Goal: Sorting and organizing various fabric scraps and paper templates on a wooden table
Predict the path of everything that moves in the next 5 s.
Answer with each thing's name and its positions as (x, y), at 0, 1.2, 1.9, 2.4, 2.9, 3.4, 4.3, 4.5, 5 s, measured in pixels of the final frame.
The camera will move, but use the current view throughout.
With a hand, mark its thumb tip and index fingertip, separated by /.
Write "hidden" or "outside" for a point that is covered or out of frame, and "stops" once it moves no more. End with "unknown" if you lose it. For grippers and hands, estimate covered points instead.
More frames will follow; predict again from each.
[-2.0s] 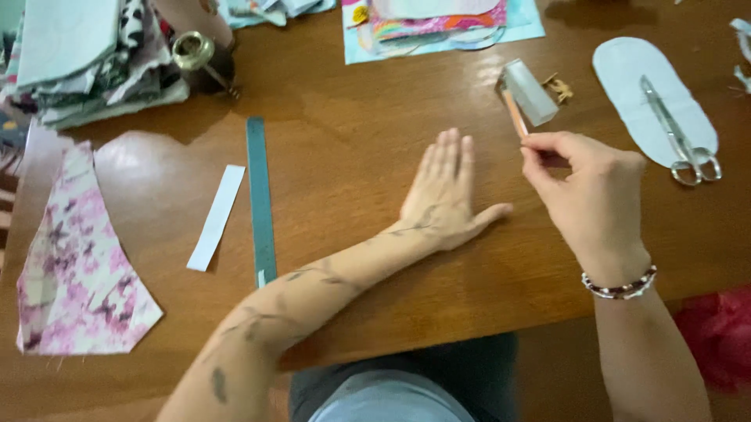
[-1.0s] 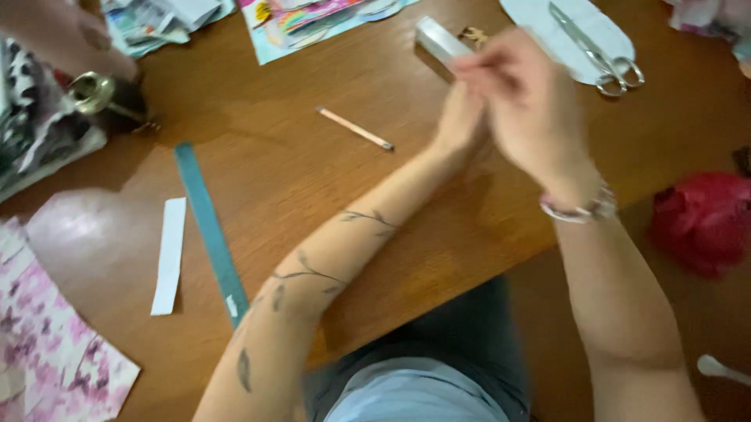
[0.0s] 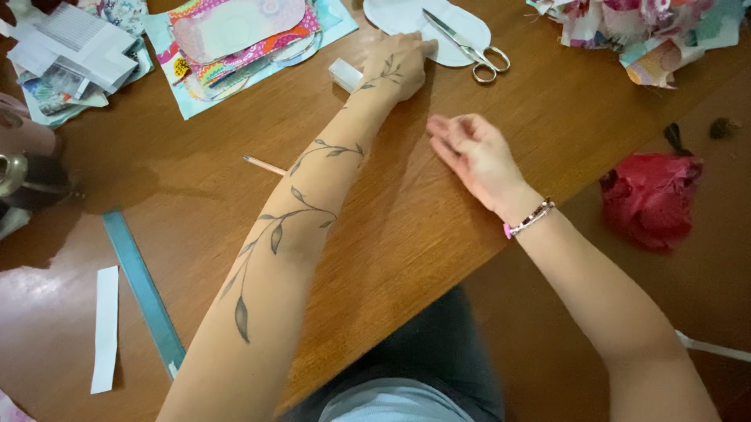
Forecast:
translucent plastic case: (347, 76) (347, 76) (347, 76) (341, 70) (337, 46) (249, 97) (133, 103) (89, 94) (104, 98)
left hand: (411, 60)/(430, 57) (410, 144)/(449, 124) (245, 242)/(265, 225) (319, 111)/(339, 90) (330, 57)/(327, 36) (239, 113)/(239, 85) (140, 112)/(121, 92) (96, 98)/(78, 88) (113, 96)/(84, 82)
right hand: (454, 129)/(457, 130) outside (345, 40)/(341, 44) (400, 71)/(397, 75) (382, 29)/(376, 31) (259, 57)/(227, 67) (181, 99)/(161, 100) (228, 129)/(210, 127) (262, 140)/(252, 137)

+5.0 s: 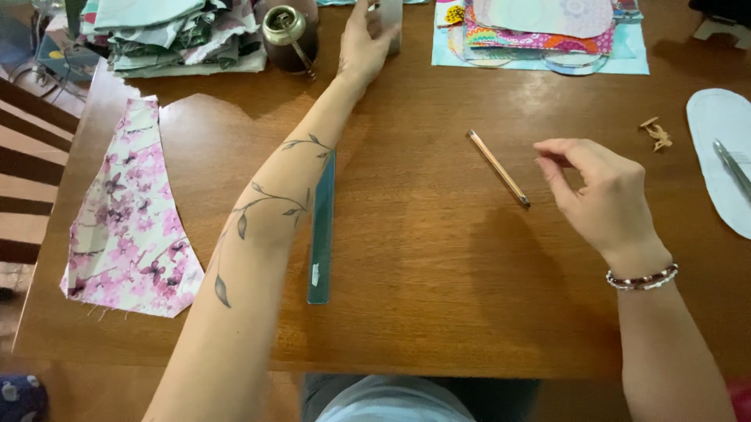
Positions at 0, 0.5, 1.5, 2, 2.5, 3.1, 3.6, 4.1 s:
wooden pencil: (499, 168) (494, 164) (591, 115) (652, 100) outside outside outside outside
left hand: (397, 25)/outside (414, 114)/(380, 70) (473, 128)/(437, 64) (630, 364)/(659, 265) outside outside outside (589, 331)/(588, 317)
right hand: (545, 158)/(538, 150) (502, 187)/(507, 161) (601, 154)/(602, 132) (662, 147)/(671, 125) outside outside outside outside

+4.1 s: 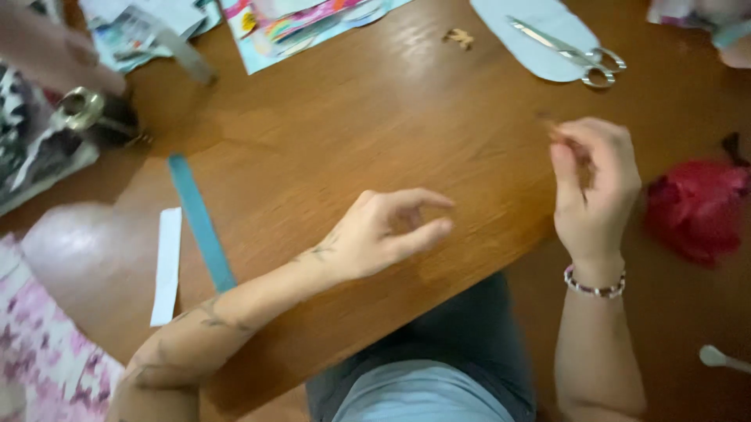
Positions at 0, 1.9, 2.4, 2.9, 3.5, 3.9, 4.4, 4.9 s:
wooden pencil: (557, 132) hidden (355, 65) stops
left hand: (446, 226)/(452, 215) (26, 233)/(37, 207) (0, 124)/outside outside outside outside outside outside
right hand: (563, 141)/(561, 130) (372, 108)/(366, 103) (294, 221)/(289, 220) (300, 216)/(295, 215) (306, 209)/(303, 211) (311, 212)/(308, 211) (315, 212)/(310, 212) (304, 220)/(299, 217)

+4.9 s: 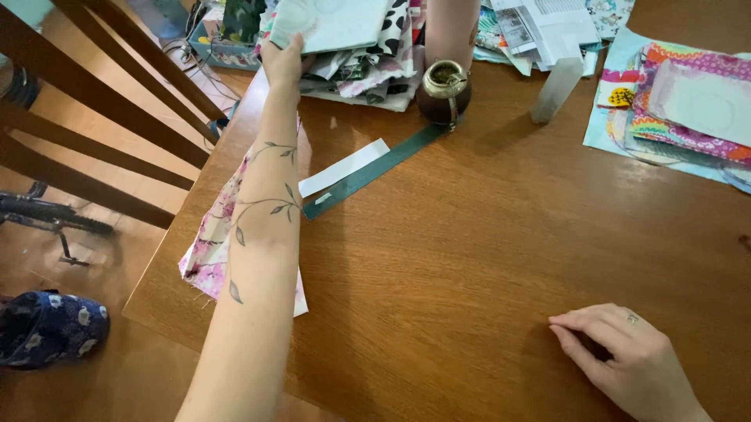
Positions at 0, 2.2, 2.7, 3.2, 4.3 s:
folded pale mint fabric: (332, 21) hidden hidden (277, 22) hidden
stack of patterned fabrics: (358, 64) (329, 3) (341, 12) (340, 14) outside
colorful chevron fabric: hidden hidden (357, 64) (363, 60) (388, 26)
left hand: (297, 35)/(288, 35) (297, 10)/(289, 24) (305, 20)/(291, 45) (304, 24)/(328, 52) (318, 39)/(310, 6)

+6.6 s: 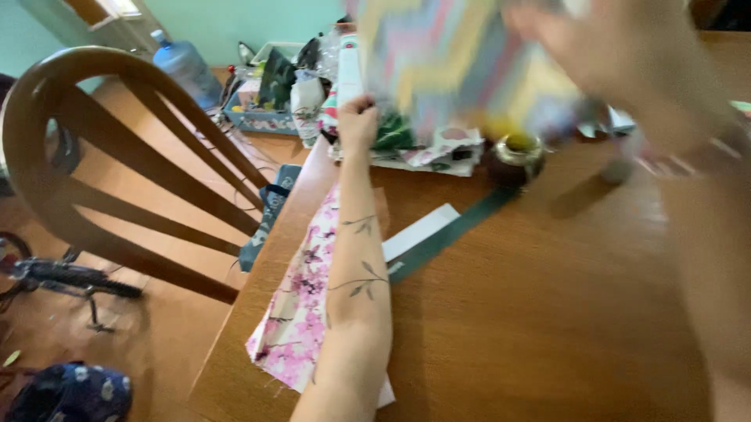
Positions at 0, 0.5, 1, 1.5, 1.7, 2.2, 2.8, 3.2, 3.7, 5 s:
folded pale mint fabric: (350, 64) (392, 107) stops
stack of patterned fabrics: (393, 129) (403, 145) stops
colorful chevron fabric: (469, 59) outside outside stops
mate gourd with metal straw: (514, 161) (514, 161) (514, 161) (514, 165) (517, 168) (512, 269) (508, 266) stops
pink thermos: (516, 86) (516, 86) (516, 86) (516, 86) (516, 86) (516, 101) (587, 179) (584, 176) (577, 174) (573, 173)
left hand: (380, 108)/(379, 93) (667, 247)/(732, 259) (715, 363)/(747, 332) (551, 186)/(509, 138) (550, 196)/(521, 149) (541, 309)/(518, 237) (535, 305)/(507, 229) (530, 302)/(505, 231) stops
right hand: (530, 53)/outside outside outside (649, 165)/(667, 144) (528, 105)/(587, 52) (489, 102)/(536, 46) (541, 217)/(535, 178) (549, 210)/(524, 185) (551, 196)/(519, 188) (549, 184)/(516, 183)

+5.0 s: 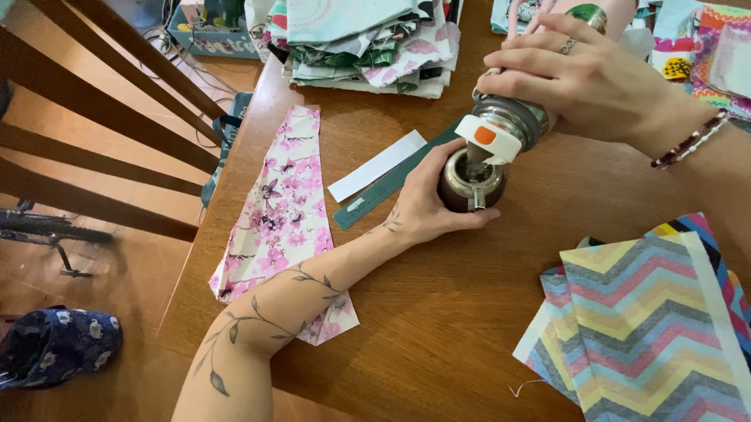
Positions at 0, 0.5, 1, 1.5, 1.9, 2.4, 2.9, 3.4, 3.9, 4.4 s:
mate gourd with metal straw: (472, 181) (474, 180) (475, 179) (478, 178) (479, 178) (607, 248) outside outside outside outside
pink thermos: (549, 73) (548, 75) (533, 46) (522, 23) (521, 43) stops
left hand: (493, 214)/(468, 142) (496, 216)/(474, 140) (499, 215)/(477, 144) (499, 217)/(480, 141) (500, 215)/(482, 146) (626, 310)/(626, 207) outside outside outside outside
right hand: (523, 86)/(487, 83) (511, 121)/(492, 77) unknown

